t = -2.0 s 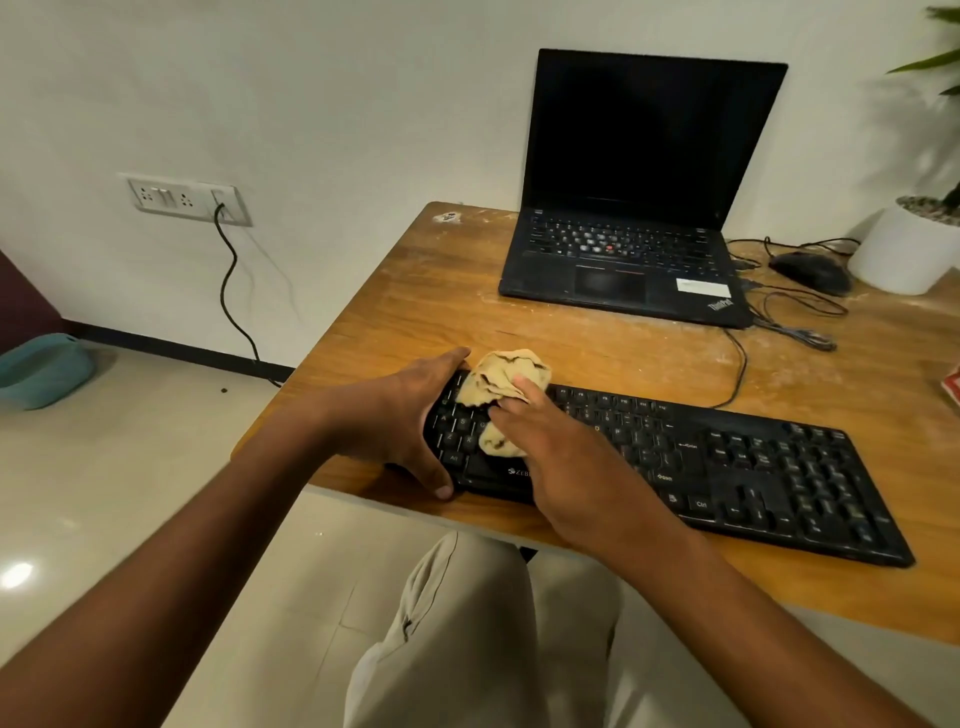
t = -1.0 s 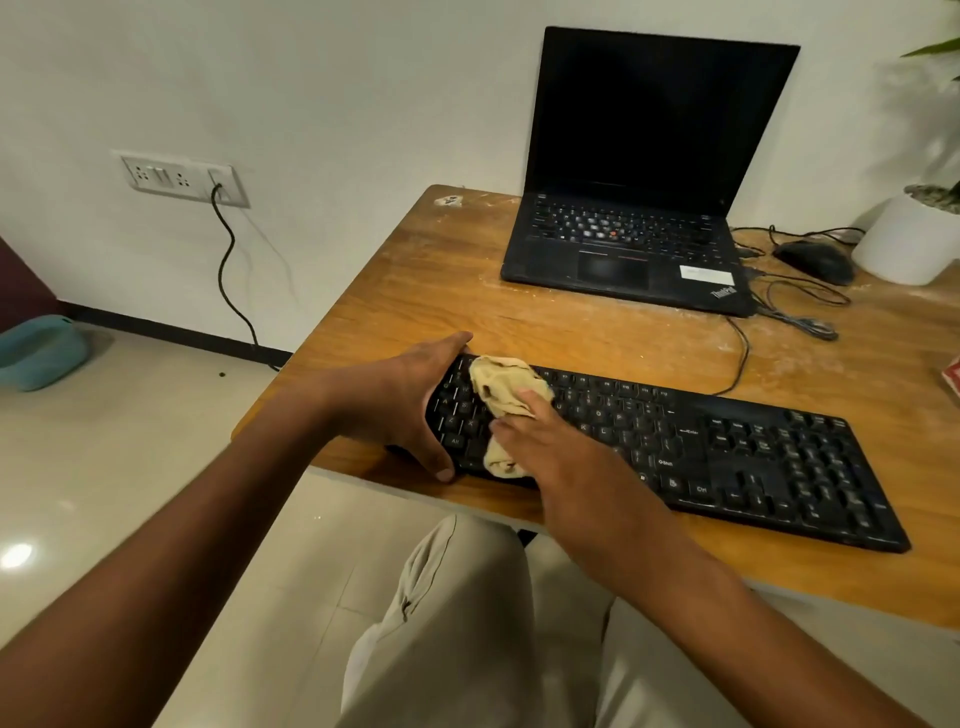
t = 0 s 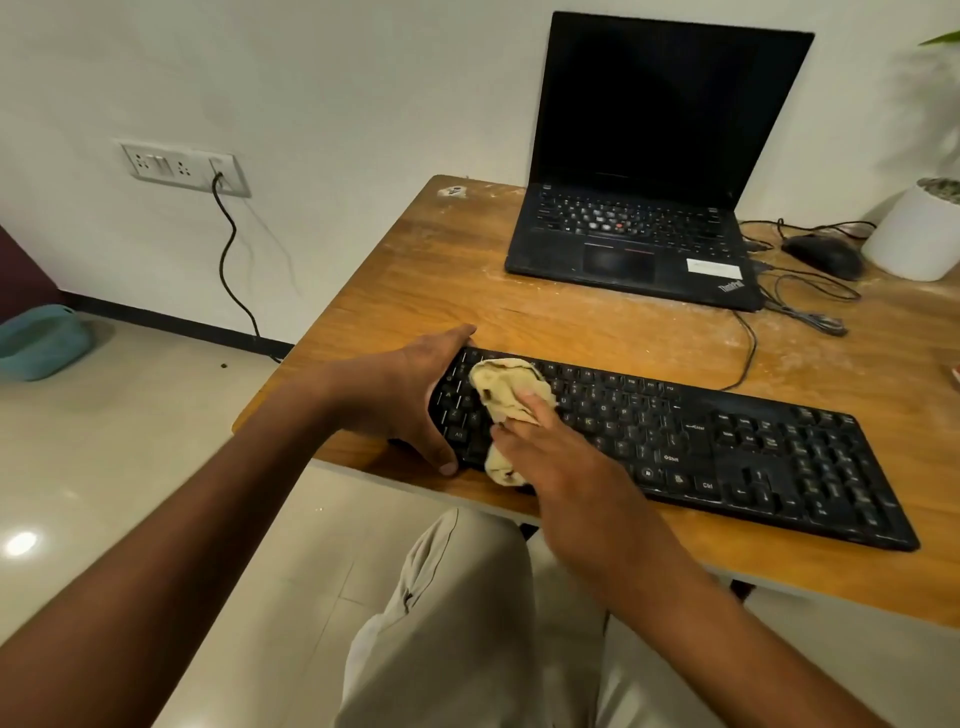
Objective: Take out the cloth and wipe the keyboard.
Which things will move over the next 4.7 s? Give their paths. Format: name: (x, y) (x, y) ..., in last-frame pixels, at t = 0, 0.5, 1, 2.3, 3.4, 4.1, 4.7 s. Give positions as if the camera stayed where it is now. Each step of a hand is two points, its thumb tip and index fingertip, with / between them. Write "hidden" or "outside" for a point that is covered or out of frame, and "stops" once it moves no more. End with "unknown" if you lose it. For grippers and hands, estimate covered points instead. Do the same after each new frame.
beige cleaning cloth: (510, 405) (534, 409) (551, 404) (535, 366) (662, 374) (625, 382) (671, 381)
left hand: (452, 473)/(479, 322) (452, 473)/(479, 322) (452, 474)/(478, 323) (453, 476)/(480, 323) (566, 490)/(569, 348) stops
right hand: (553, 467)/(498, 411) (584, 475)/(521, 402) (604, 470)/(545, 397) (561, 419)/(514, 363) (636, 408)/(631, 349) (632, 441)/(595, 369) (704, 443)/(656, 373)

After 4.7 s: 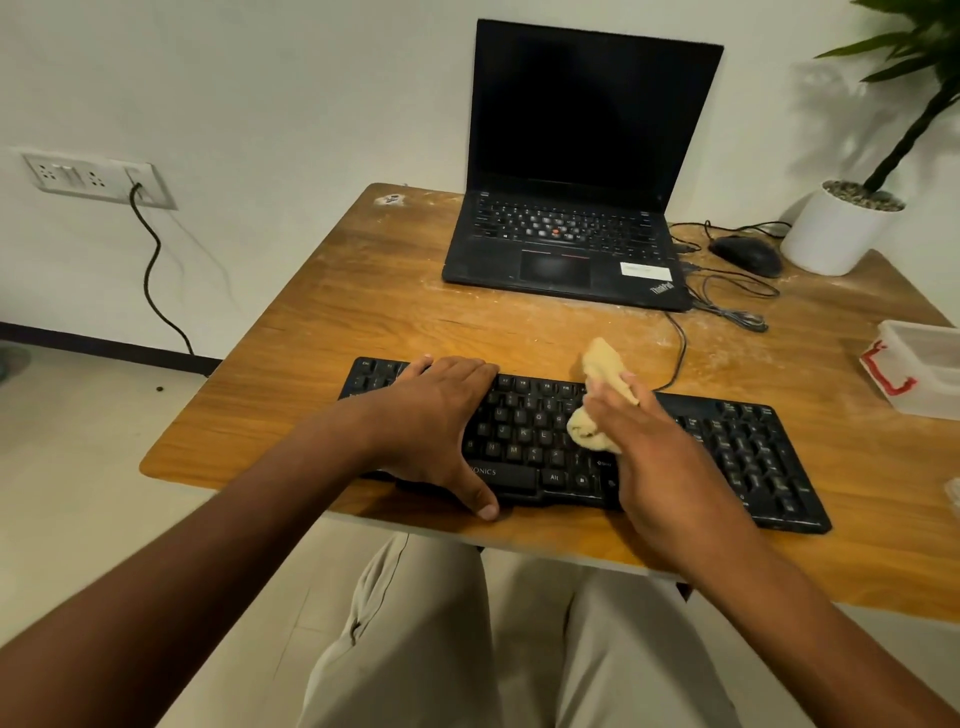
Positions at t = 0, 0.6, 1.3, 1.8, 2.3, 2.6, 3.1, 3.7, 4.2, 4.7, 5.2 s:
beige cleaning cloth: (602, 387) (592, 374) (555, 419) (552, 421) (578, 440) (566, 398) (571, 409) (603, 426) (725, 388) (702, 380) (677, 377)
left hand: (498, 509)/(503, 359) (498, 510)/(505, 359) (499, 511)/(504, 359) (501, 512)/(507, 360) (499, 512)/(505, 361) (500, 513)/(503, 359) (499, 510)/(504, 360) (499, 508)/(504, 358) (589, 518)/(590, 367) stops
right hand: (636, 447)/(587, 380) (621, 422)/(583, 356) (574, 486)/(530, 413) (568, 495)/(522, 420) (623, 527)/(565, 421) (574, 463)/(541, 393) (583, 471)/(544, 399) (631, 494)/(581, 419) (728, 437)/(699, 382) (721, 440)/(681, 378) (691, 435)/(647, 369)

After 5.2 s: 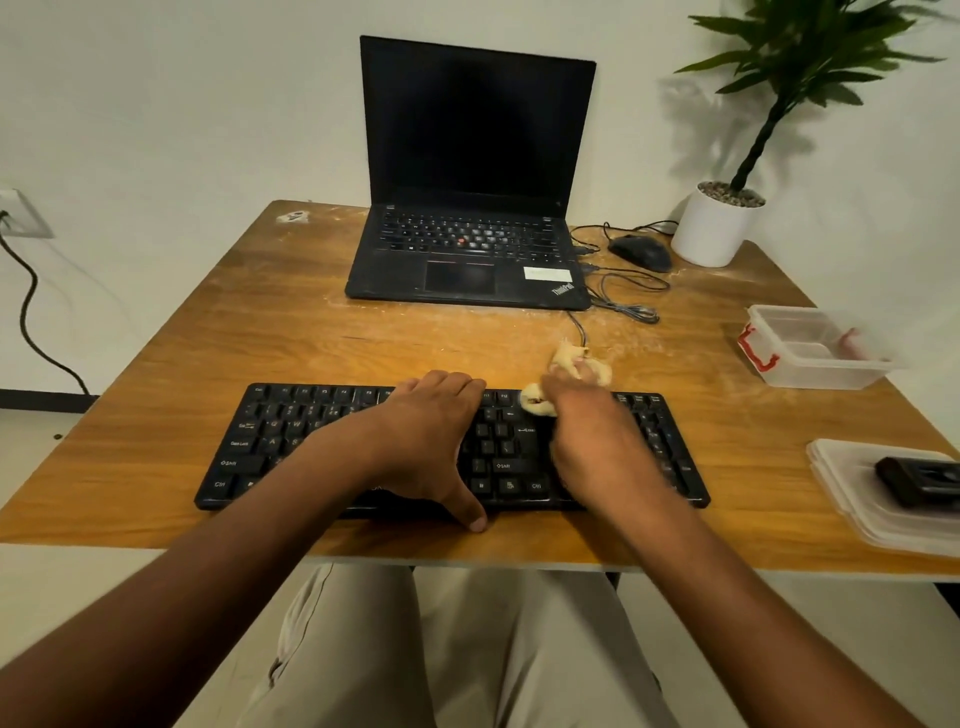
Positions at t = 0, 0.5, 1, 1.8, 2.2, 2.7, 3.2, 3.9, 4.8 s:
beige cleaning cloth: (567, 374) (545, 379) (578, 403) (585, 400) (597, 393) (570, 390) (611, 426) (584, 436) (598, 435)
right hand: (583, 428)/(541, 369) (565, 435)/(523, 365) (620, 464)/(562, 396) (639, 460)/(576, 390) (638, 461)/(585, 393) (595, 449)/(551, 382) (616, 487)/(587, 424) (635, 528)/(579, 450) (644, 521)/(602, 447)

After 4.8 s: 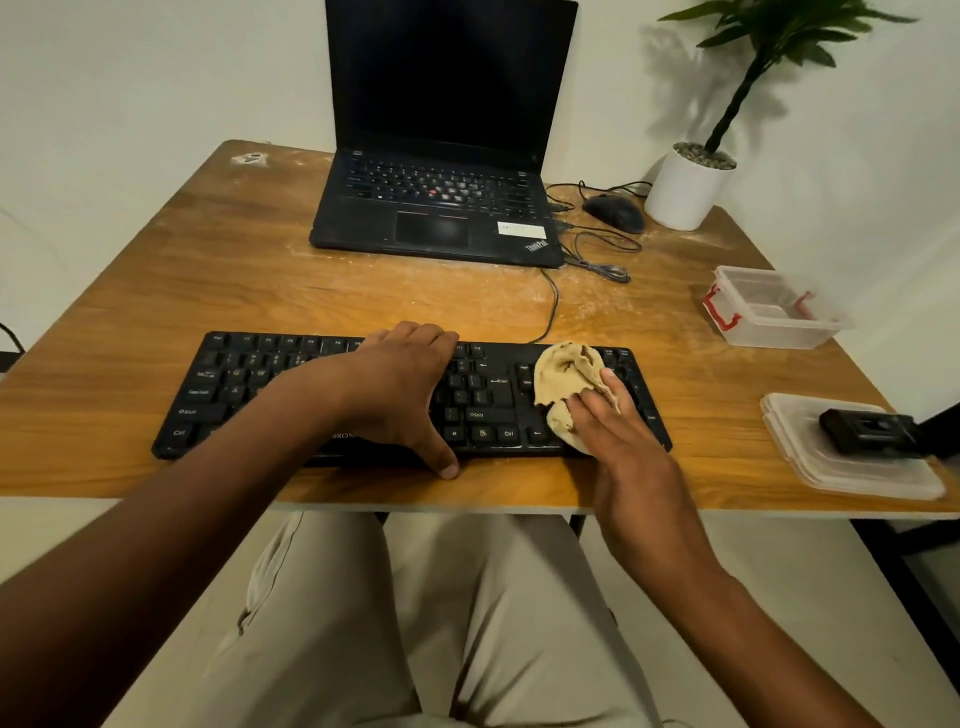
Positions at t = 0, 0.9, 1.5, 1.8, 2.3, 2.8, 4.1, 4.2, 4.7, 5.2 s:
beige cleaning cloth: (569, 387) (660, 333) (594, 327) (598, 331) (642, 342) (643, 350) (647, 355) (635, 345) (624, 356) (618, 376)
left hand: (454, 473)/(459, 332) (496, 467)/(493, 322) (524, 467)/(527, 336) stops
right hand: (610, 469)/(573, 398) (697, 379)/(692, 309) (632, 377)/(584, 328) (640, 366)/(591, 320) (653, 375)/(618, 324) (622, 376)/(620, 357) (653, 398)/(634, 361) (619, 391)/(599, 352) (613, 404)/(589, 364) (623, 454)/(588, 405)

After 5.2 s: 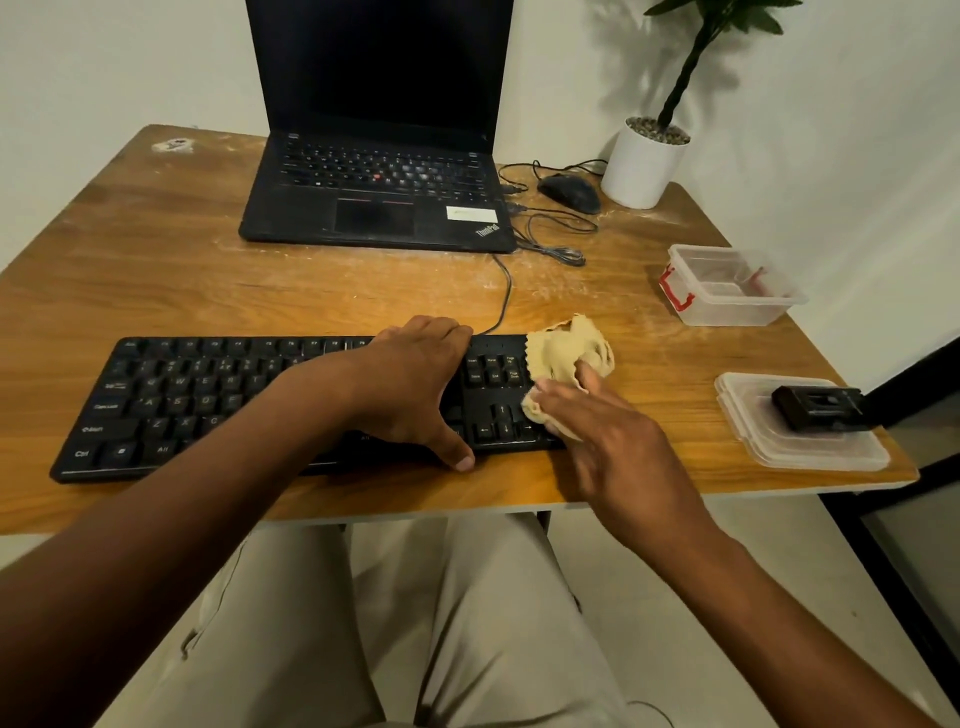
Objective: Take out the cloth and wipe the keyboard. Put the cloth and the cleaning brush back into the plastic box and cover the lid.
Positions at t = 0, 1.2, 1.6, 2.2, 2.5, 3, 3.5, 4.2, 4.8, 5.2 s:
beige cleaning cloth: (567, 365) (589, 373) (606, 376) (565, 363) (592, 358) (567, 371) (647, 348) (755, 278) (801, 224) (779, 238)
left hand: (471, 467)/(472, 329) (473, 467)/(474, 329) (471, 467)/(474, 326) (470, 465)/(473, 328) (472, 465)/(476, 327) (472, 463)/(474, 327) (528, 387)/(518, 298) (676, 283)/(678, 282) (730, 239)/(743, 227) (717, 244)/(715, 232)
right hand: (575, 444)/(538, 396) (589, 457)/(552, 405) (604, 453)/(569, 405) (559, 429)/(532, 389) (612, 396)/(594, 350) (574, 427)/(554, 388) (704, 306)/(670, 293) (761, 276)/(743, 272) (807, 233)/(797, 225) (787, 250)/(780, 246)

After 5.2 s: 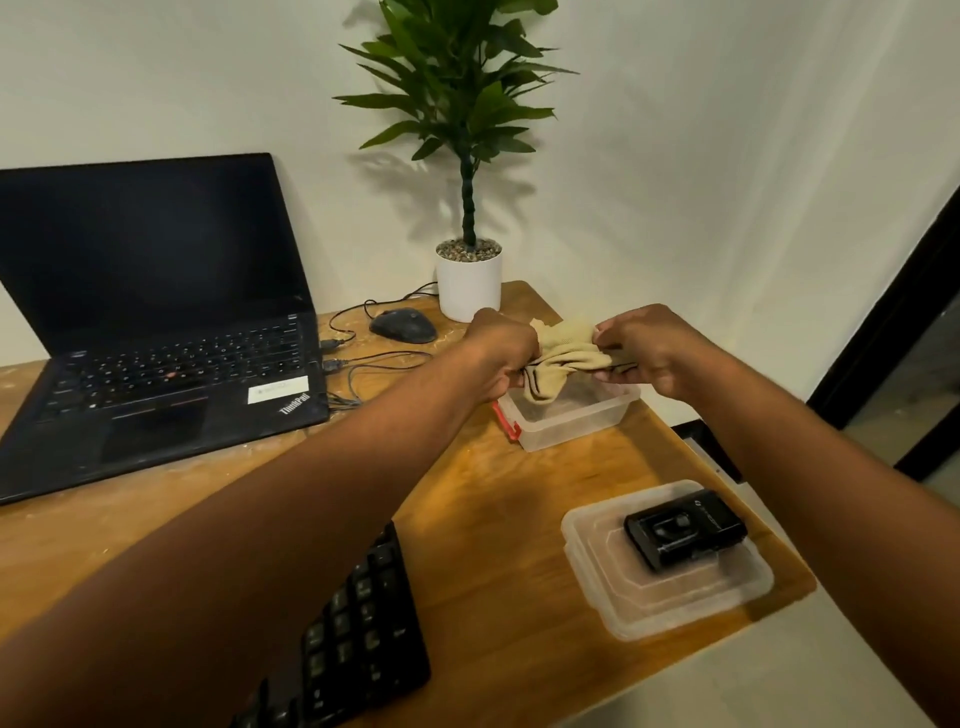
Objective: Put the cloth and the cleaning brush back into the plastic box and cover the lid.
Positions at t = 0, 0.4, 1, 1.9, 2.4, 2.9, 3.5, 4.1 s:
beige cleaning cloth: (562, 356) (560, 372) (566, 386) (569, 407) stops
black cleaning brush: (684, 530) (684, 530) (684, 530) (684, 530) (691, 527) (681, 516) (595, 396) (559, 360)
left hand: (531, 359)/(528, 345) (521, 364)/(521, 347) (531, 375)/(534, 346) (673, 463)/(644, 387) (696, 558)/(659, 463) (676, 554)/(660, 462) (585, 429)/(573, 348) (543, 390)/(537, 325)
right hand: (600, 348)/(592, 346) (588, 364)/(592, 367) (583, 377)/(591, 361) (722, 474)/(719, 381) (726, 571)/(682, 464) (713, 552)/(672, 481) (625, 428)/(598, 368) (581, 384)/(562, 343)

